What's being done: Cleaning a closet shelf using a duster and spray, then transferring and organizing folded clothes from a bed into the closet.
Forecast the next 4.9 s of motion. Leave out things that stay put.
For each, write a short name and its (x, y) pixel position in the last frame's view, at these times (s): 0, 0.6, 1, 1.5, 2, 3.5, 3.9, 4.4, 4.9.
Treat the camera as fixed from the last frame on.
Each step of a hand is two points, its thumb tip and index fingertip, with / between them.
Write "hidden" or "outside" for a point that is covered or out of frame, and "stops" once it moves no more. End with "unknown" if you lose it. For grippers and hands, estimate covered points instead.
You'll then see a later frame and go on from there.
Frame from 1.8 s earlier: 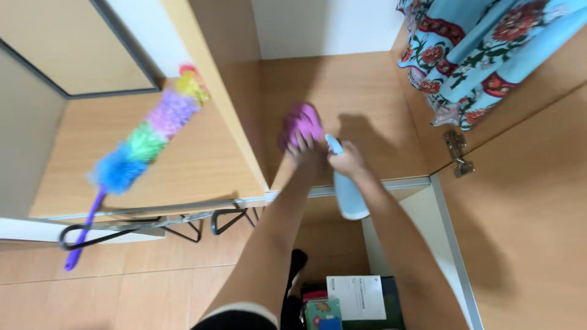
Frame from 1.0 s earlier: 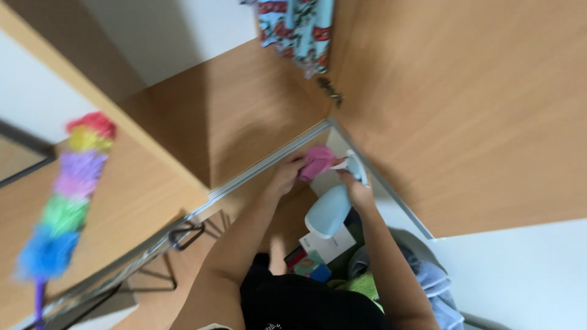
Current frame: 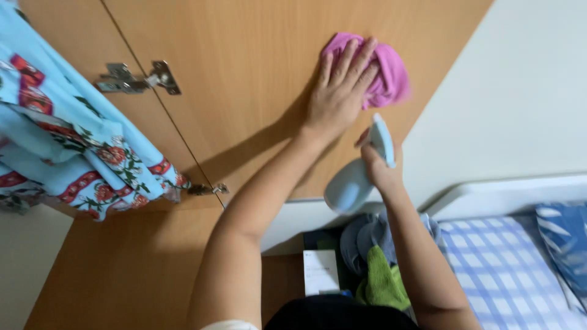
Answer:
pink cleaning cloth: (371, 70) (328, 88) (291, 131) (287, 161) (313, 182) outside outside outside outside
light blue spray bottle: (356, 178) (366, 198) (321, 213) (311, 226) (364, 241) outside outside outside outside
left hand: (356, 72)/(356, 46) (337, 104)/(328, 83) (291, 146)/(292, 129) (286, 174)/(282, 166) (323, 178)/(327, 177) outside outside outside outside
right hand: (369, 147)/(362, 139) (375, 169)/(368, 161) (325, 184)/(321, 182) (308, 195)/(306, 193) (356, 210)/(355, 204) outside outside outside outside

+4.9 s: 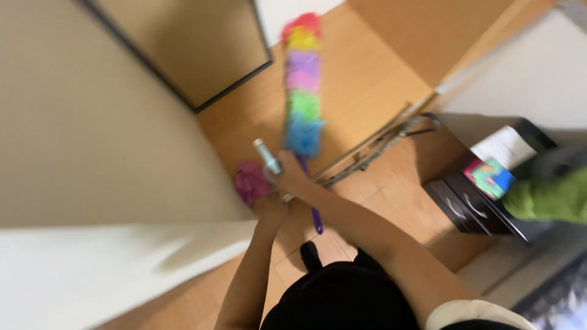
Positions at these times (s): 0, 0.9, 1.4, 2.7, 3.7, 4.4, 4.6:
left hand: (292, 197)/(291, 187) outside outside outside outside outside outside
right hand: (266, 171)/(273, 160) outside outside outside outside outside outside

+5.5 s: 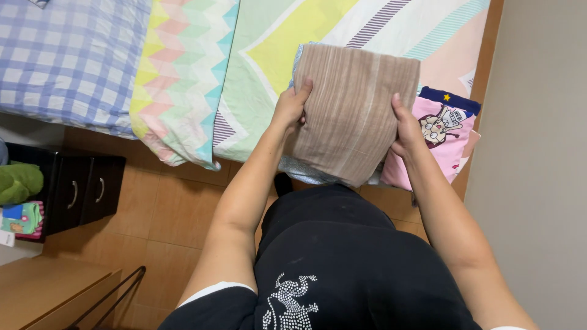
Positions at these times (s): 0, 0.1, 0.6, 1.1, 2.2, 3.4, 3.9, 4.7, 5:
folded brown striped cloth: (351, 112) (348, 106) (342, 115) (356, 117) (321, 107) outside outside outside outside
left hand: (309, 79)/(313, 96) (303, 72)/(301, 81) (322, 105)/(315, 92) (394, 75)/(385, 56) (270, 115)/(249, 106) outside outside outside outside
right hand: (397, 95)/(381, 96) (393, 91)/(377, 90) (366, 144)/(380, 137) (353, 155)/(354, 153) (351, 117)/(348, 102) outside outside outside outside

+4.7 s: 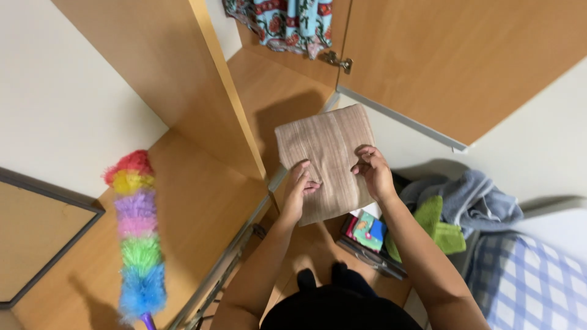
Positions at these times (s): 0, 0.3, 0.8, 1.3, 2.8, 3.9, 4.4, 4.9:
folded brown striped cloth: (328, 162) (312, 124) (290, 89) (288, 86) hidden hidden hidden hidden
left hand: (305, 171)/(308, 162) (298, 139)/(296, 130) (294, 105)/(277, 102) (307, 114)/(298, 110) outside outside outside outside
right hand: (366, 156)/(360, 150) (344, 110)/(337, 106) (316, 76)/(312, 66) (317, 114)/(316, 105) outside outside outside outside

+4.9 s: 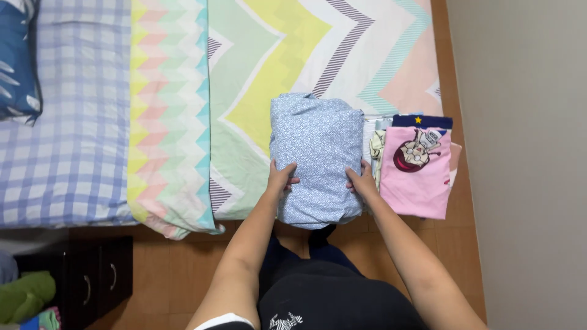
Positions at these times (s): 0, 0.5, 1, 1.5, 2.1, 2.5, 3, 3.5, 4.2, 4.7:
folded light blue patterned cloth: (317, 162) (311, 164) (301, 169) (295, 172) (173, 213) (64, 284) outside outside outside outside
left hand: (295, 163)/(273, 158) (277, 165)/(275, 169) (261, 169)/(259, 171) (261, 187)/(240, 181) (113, 283)/(124, 261) outside outside outside outside outside
right hand: (347, 167)/(363, 159) (325, 167)/(347, 156) (314, 157)/(345, 139) (309, 161)/(319, 137) (139, 235)/(153, 210) (56, 312)/(50, 294) outside outside outside outside

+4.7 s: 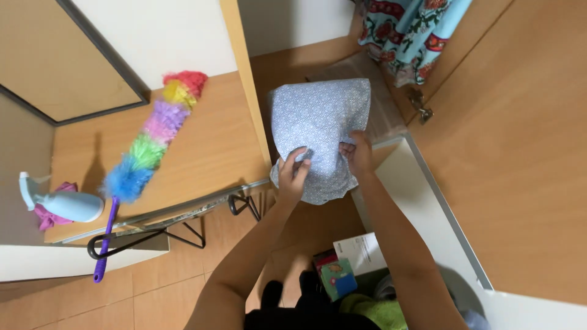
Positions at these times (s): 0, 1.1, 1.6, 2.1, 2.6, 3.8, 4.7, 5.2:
folded light blue patterned cloth: (319, 136) (313, 91) (310, 115) (305, 112) (304, 108) hidden hidden hidden
left hand: (307, 162)/(304, 151) (296, 121)/(295, 115) (308, 139)/(304, 122) (313, 130)/(308, 122) (311, 126)/(307, 120) outside outside outside
right hand: (353, 133)/(352, 132) (342, 89)/(340, 86) (322, 135)/(327, 117) (315, 152)/(321, 134) (325, 169)/(330, 156) outside outside outside

